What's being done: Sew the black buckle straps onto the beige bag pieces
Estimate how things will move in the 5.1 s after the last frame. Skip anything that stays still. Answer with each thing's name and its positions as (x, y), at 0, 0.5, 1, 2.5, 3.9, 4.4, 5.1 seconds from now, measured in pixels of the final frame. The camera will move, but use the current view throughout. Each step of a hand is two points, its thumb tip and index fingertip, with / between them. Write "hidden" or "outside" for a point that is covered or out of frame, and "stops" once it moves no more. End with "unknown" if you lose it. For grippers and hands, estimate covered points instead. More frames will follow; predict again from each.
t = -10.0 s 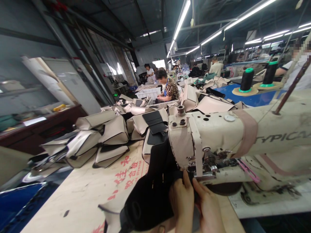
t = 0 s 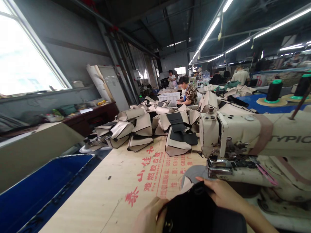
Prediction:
beige bag piece with black lining and straps: (194, 210) (195, 197) (199, 189) (203, 190) (191, 175) (177, 177) (181, 181)
left hand: (167, 205)/(174, 201) (185, 190)/(198, 183) (192, 183)/(196, 178) (197, 175)/(200, 179) (201, 153)/(204, 153) (205, 176)/(207, 180) (207, 162)/(203, 169)
right hand: (209, 191)/(195, 178) (210, 194)/(198, 184) (206, 183)/(205, 187) (205, 180)/(200, 180) (210, 169)/(203, 172) (212, 167)/(204, 167) (211, 166)/(204, 167)

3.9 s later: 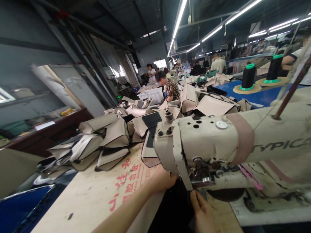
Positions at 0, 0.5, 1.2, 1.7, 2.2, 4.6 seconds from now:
beige bag piece with black lining and straps: (168, 208) (145, 223) (153, 226) (150, 222) (150, 218) (153, 218)
left hand: (179, 172)/(183, 171) (183, 212)/(188, 215) (187, 185)/(183, 194) (185, 183)/(181, 192) (185, 183)/(180, 193) (184, 180)/(179, 193)
right hand: (191, 192)/(185, 194) (193, 190)/(185, 189) (191, 190)/(185, 189) (193, 189)/(184, 189) (192, 190)/(184, 191) (247, 215)/(243, 207)

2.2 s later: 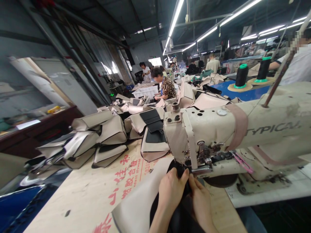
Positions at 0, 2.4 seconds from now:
right hand: (191, 175)/(184, 178) (240, 191)/(236, 187)

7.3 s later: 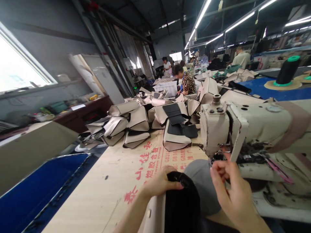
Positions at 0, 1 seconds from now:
beige bag piece with black lining and straps: (173, 206) (174, 194)
right hand: (217, 176)/(219, 159) (211, 183)/(203, 175)

